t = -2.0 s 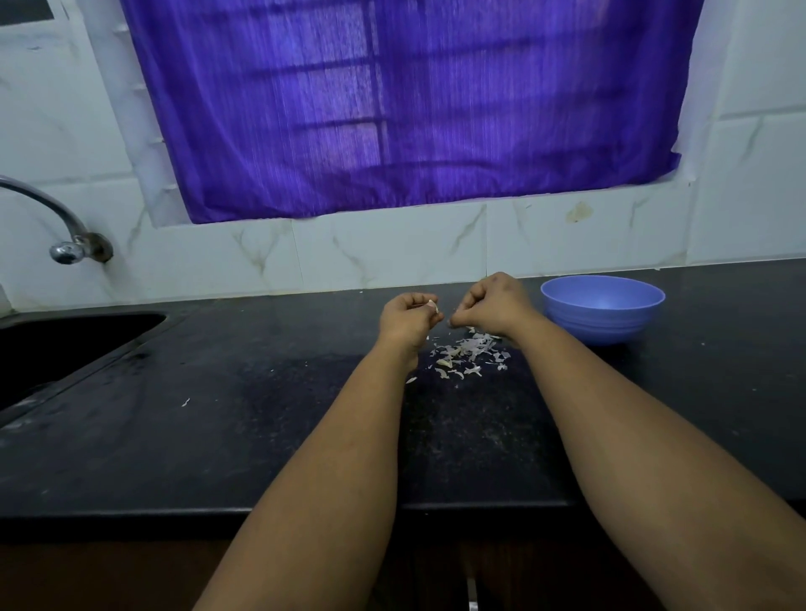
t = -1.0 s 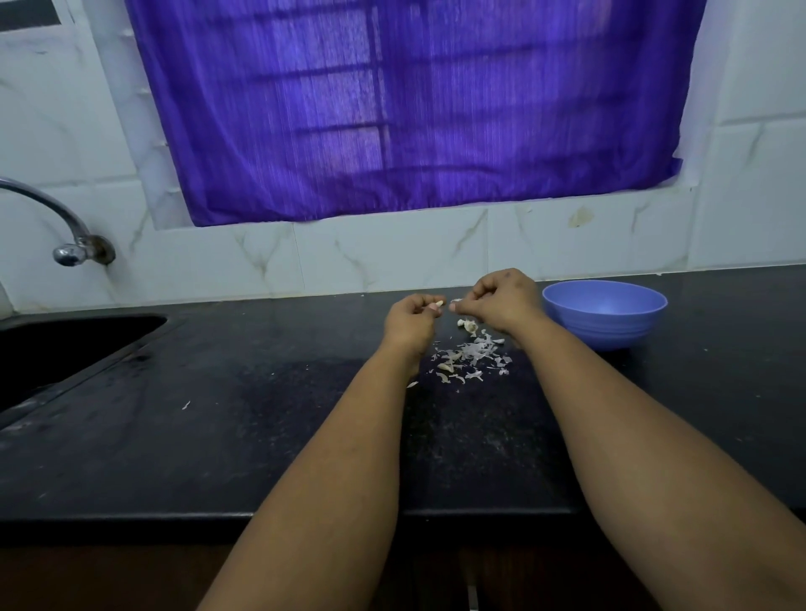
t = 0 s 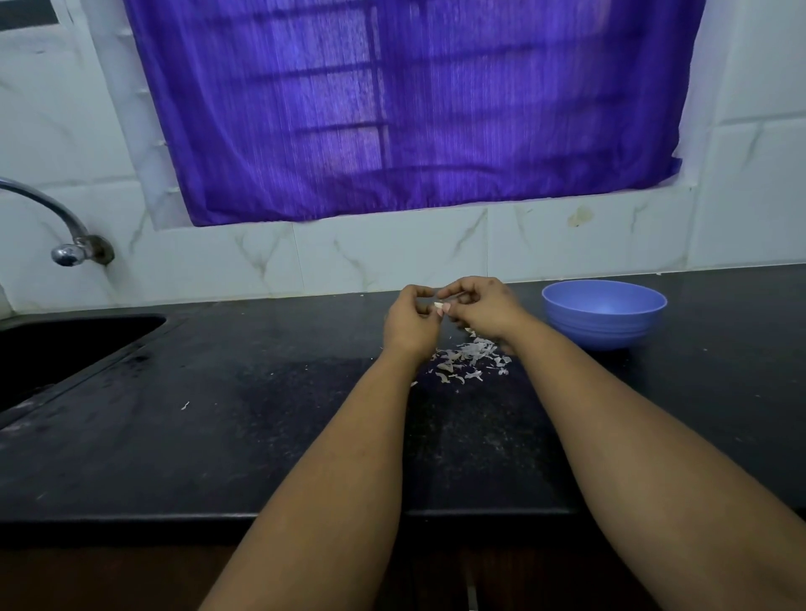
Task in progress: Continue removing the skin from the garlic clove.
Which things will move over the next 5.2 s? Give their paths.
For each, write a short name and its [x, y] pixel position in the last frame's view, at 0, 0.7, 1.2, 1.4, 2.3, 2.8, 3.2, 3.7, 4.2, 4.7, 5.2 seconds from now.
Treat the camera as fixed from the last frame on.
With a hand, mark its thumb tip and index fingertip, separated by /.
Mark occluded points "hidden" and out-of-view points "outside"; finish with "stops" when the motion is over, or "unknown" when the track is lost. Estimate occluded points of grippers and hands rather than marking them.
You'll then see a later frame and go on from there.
small white garlic clove: [440, 307] [439, 304] [442, 304] [444, 304] [468, 322] hidden hidden hidden hidden hidden hidden
left hand: [442, 305]/[433, 294] [436, 305]/[422, 293] [435, 308]/[429, 295] [434, 308]/[433, 298] [458, 322]/[462, 336] [467, 333]/[465, 329] [432, 333]/[436, 331] [425, 343]/[444, 350] [444, 357]/[451, 352] [453, 366]/[449, 358] [431, 343]/[437, 347]
right hand: [445, 309]/[439, 301] [443, 305]/[434, 298] [451, 301]/[436, 298] [456, 297]/[439, 298] [475, 324]/[470, 335] [580, 275]/[564, 262] [574, 276]/[558, 260] [485, 309]/[468, 310] [454, 295]/[455, 329] [459, 284]/[459, 296] [454, 311]/[451, 320]

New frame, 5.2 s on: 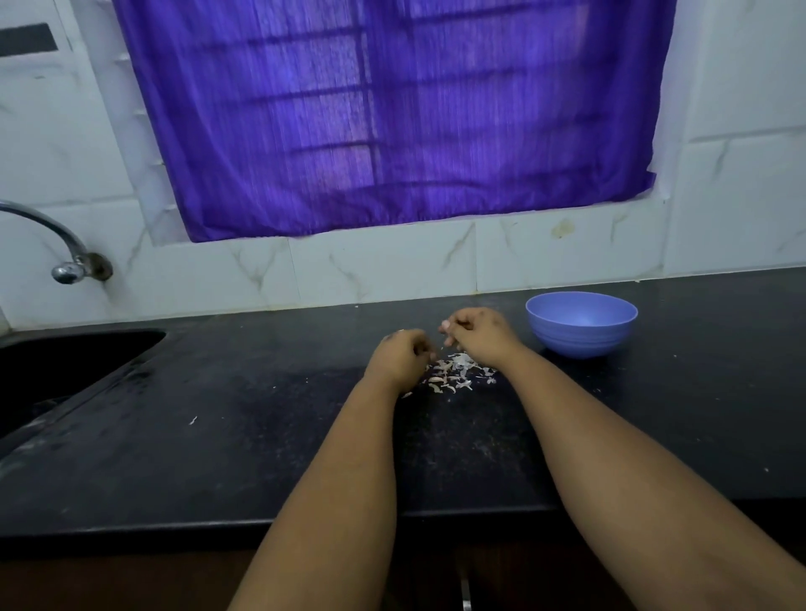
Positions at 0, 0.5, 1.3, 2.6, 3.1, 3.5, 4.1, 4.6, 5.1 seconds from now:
small white garlic clove: hidden hidden [423, 324] [424, 330] [425, 328] [427, 330] [444, 320] [444, 324] [436, 323]
left hand: [424, 355]/[429, 359] [407, 343]/[413, 335] [426, 324]/[424, 326] [425, 328]/[423, 332] [424, 325]/[424, 330] [421, 325]/[423, 330] [413, 325]/[421, 343] [421, 355]/[418, 334] [432, 327]/[438, 326]
right hand: [445, 325]/[442, 333] [432, 362]/[425, 363] [427, 332]/[427, 321] [429, 341]/[427, 330] [430, 340]/[428, 330] [428, 338]/[423, 330] [442, 329]/[440, 319] [446, 328]/[442, 321] [435, 324]/[437, 321]

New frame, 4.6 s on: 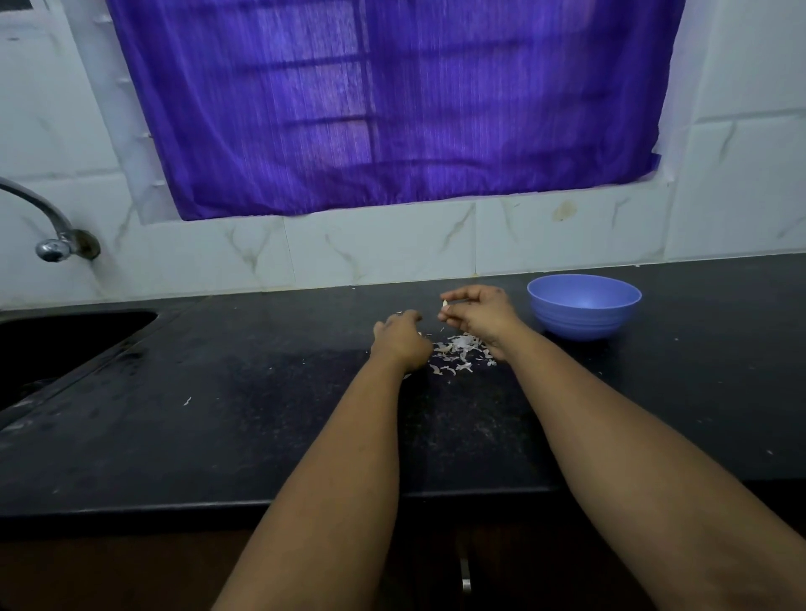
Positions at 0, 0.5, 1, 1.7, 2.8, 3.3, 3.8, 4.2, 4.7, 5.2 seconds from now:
small white garlic clove: [445, 305] [436, 304] [435, 310] [417, 298] [421, 302] [434, 305] stops
left hand: [421, 337]/[417, 316] [433, 308]/[438, 307] [436, 314]/[438, 308] [420, 304]/[419, 296] [419, 298]/[424, 302] [434, 306]/[433, 306] [436, 310]/[439, 308] [430, 308]/[431, 299] [430, 306]/[427, 300] [437, 308]/[430, 306]
right hand: [447, 310]/[442, 302] [435, 305]/[438, 302] [437, 306]/[438, 306] [454, 305]/[453, 307] [464, 291]/[471, 225] [433, 308]/[435, 300] [437, 310]/[443, 307] [435, 304]/[436, 309] [441, 300]/[448, 289] [429, 307]/[433, 309]

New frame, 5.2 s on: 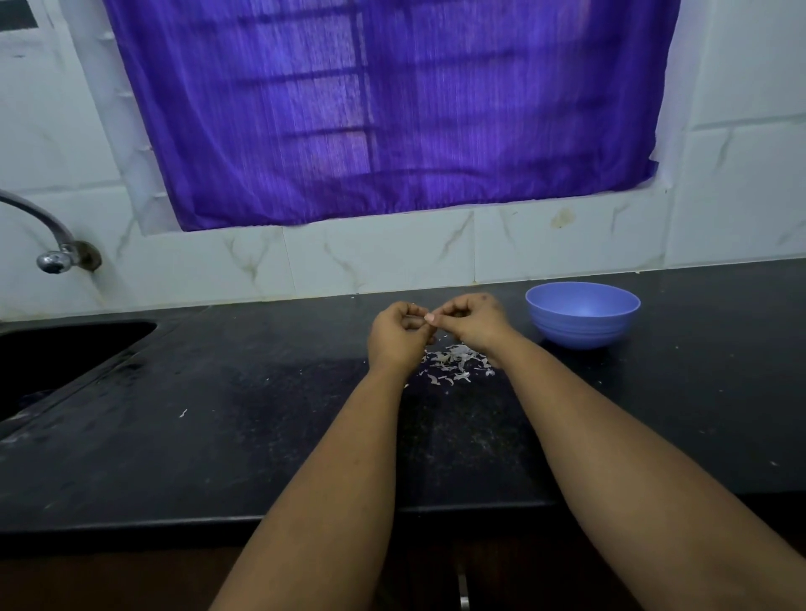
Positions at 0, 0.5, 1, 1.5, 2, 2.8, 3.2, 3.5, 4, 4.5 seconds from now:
right hand: [426, 317]/[430, 318] [434, 312]/[434, 325] [436, 303]/[435, 314] [452, 314]/[447, 309] [440, 318]/[439, 312] [432, 312]/[447, 279] [433, 316]/[447, 287] [432, 313]/[453, 284] [431, 310]/[452, 287] [438, 319]/[456, 289]

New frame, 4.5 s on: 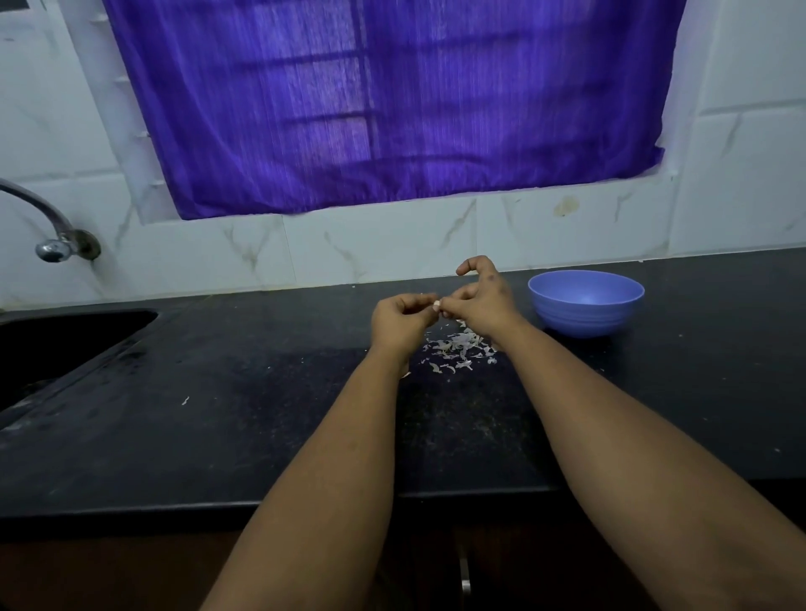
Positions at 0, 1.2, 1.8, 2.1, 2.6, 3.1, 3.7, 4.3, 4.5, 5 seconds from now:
right hand: [440, 307]/[458, 277] [439, 302]/[458, 273] [433, 304]/[455, 272] [437, 305]/[452, 272] [452, 299]/[446, 298] [476, 283]/[456, 273] [498, 286]/[500, 254] [431, 305]/[432, 301] [435, 303]/[434, 303] [501, 277]/[490, 264]

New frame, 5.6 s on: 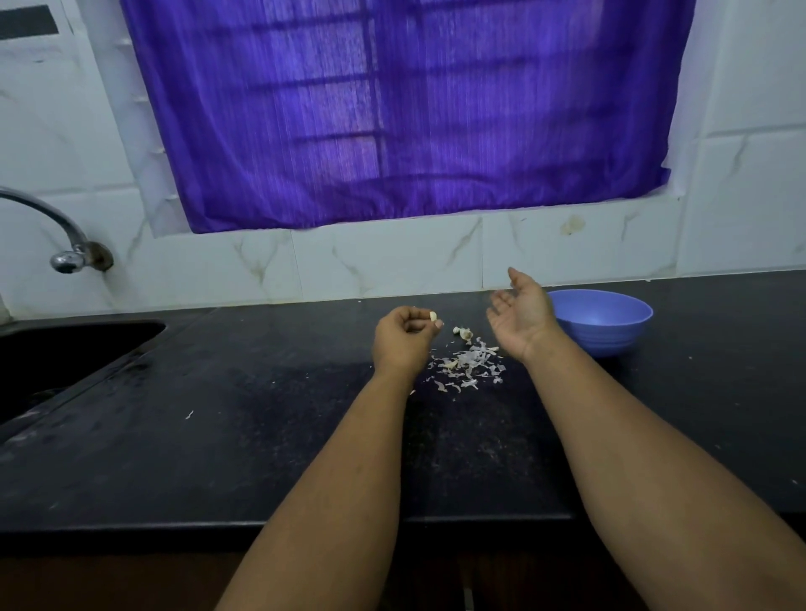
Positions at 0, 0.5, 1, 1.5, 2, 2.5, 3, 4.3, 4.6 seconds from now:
right hand: [503, 273]/[500, 278] [479, 290]/[492, 280] [439, 320]/[444, 314] [436, 318]/[441, 316] [444, 319]/[443, 324] [446, 327]/[448, 337] [448, 320]/[440, 327] [469, 334]/[477, 339] [476, 326]/[459, 336]

